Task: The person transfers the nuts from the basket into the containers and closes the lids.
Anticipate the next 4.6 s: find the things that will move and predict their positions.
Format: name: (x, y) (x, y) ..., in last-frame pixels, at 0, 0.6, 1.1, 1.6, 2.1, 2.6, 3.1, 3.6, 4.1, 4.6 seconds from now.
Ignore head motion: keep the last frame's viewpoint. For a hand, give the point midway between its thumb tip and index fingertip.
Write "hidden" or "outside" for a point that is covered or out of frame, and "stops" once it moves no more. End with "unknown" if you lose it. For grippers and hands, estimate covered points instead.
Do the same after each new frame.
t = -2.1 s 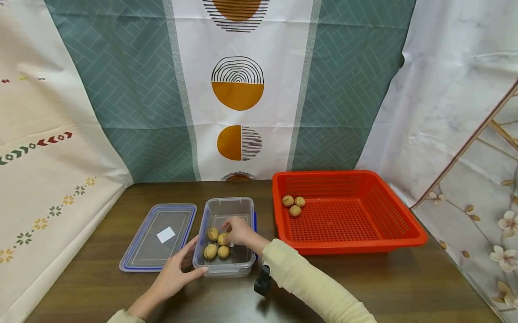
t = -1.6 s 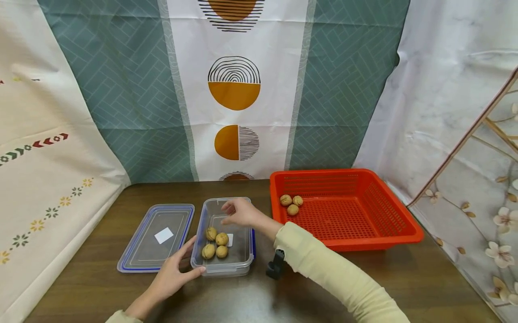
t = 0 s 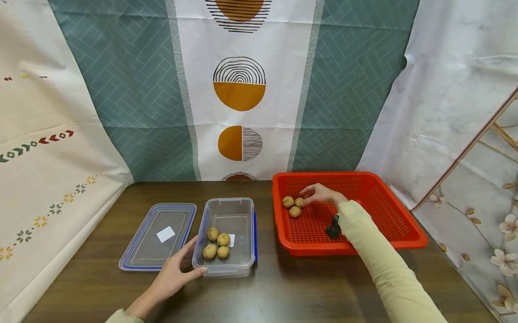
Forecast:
walnut: (299, 202) (300, 203) (300, 200) (296, 190) (288, 186) (282, 187) (262, 196) (240, 211) (228, 221) (222, 224)
right hand: (298, 199) (298, 203) (299, 199) (293, 190) (287, 187) (279, 188) (260, 197) (238, 212) (225, 222) (219, 225)

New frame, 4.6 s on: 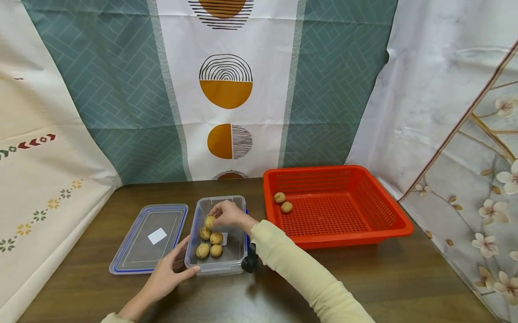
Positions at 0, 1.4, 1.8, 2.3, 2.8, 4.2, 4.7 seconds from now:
right hand: (208, 223) (208, 222) (213, 196) (265, 172) (283, 186) (283, 207) (285, 204)

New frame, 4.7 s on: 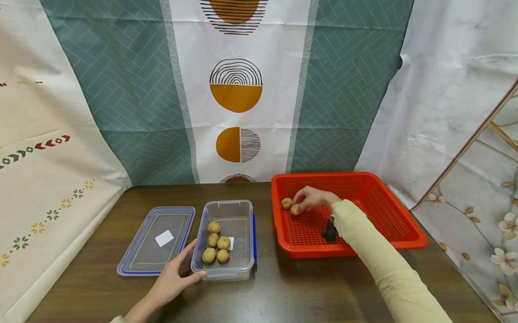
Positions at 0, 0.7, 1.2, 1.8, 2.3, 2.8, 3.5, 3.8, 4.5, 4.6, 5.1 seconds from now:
walnut: (295, 209) (290, 189) (265, 188) (235, 203) (227, 223) (224, 228) stops
right hand: (293, 209) (287, 188) (263, 188) (233, 204) (224, 222) (222, 228) (221, 232) (220, 229) (254, 185) (262, 182) (283, 193)

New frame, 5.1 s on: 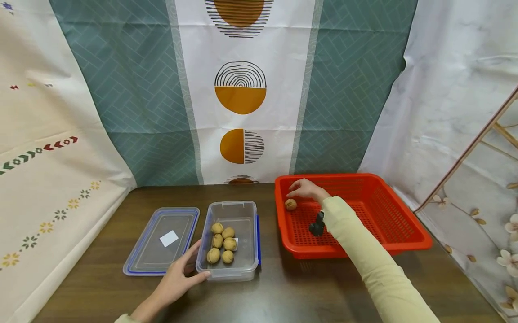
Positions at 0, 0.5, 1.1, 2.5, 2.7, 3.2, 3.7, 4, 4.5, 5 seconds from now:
walnut: (291, 205) (291, 205) (294, 205) (262, 188) (254, 193) (235, 216) (233, 219) (233, 219) stops
right hand: (286, 194) (287, 206) (290, 206) (259, 190) (250, 194) (231, 218) (229, 221) (229, 220) (226, 222) (226, 222)

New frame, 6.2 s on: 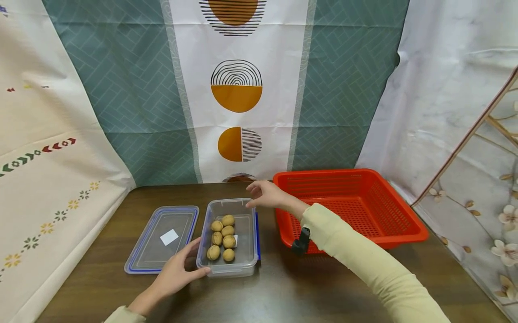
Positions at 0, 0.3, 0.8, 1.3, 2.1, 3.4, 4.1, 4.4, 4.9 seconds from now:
clear plastic lid with blue trim: (163, 238) (163, 238) (163, 238) (163, 238) (164, 238) hidden (233, 209) (247, 209) (257, 214)
left hand: (204, 253) (204, 254) (199, 252) (155, 237) (137, 239) unknown
right hand: (244, 198) (262, 198) (283, 198) (294, 197) (297, 205) (295, 206) (286, 203) (283, 201) (280, 206)

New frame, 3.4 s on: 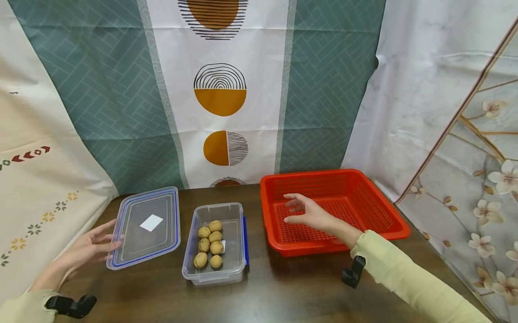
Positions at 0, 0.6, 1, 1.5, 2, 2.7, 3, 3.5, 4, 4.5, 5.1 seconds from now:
clear plastic lid with blue trim: hidden (218, 214) (233, 214) (243, 219) (239, 217) (238, 215) (238, 215) (240, 214) (235, 215) (233, 215) (227, 196)
right hand: (281, 209) (272, 206) (269, 204) (266, 209) (266, 205) (264, 206) (263, 209) (265, 208) (262, 210) (260, 210) (258, 201)

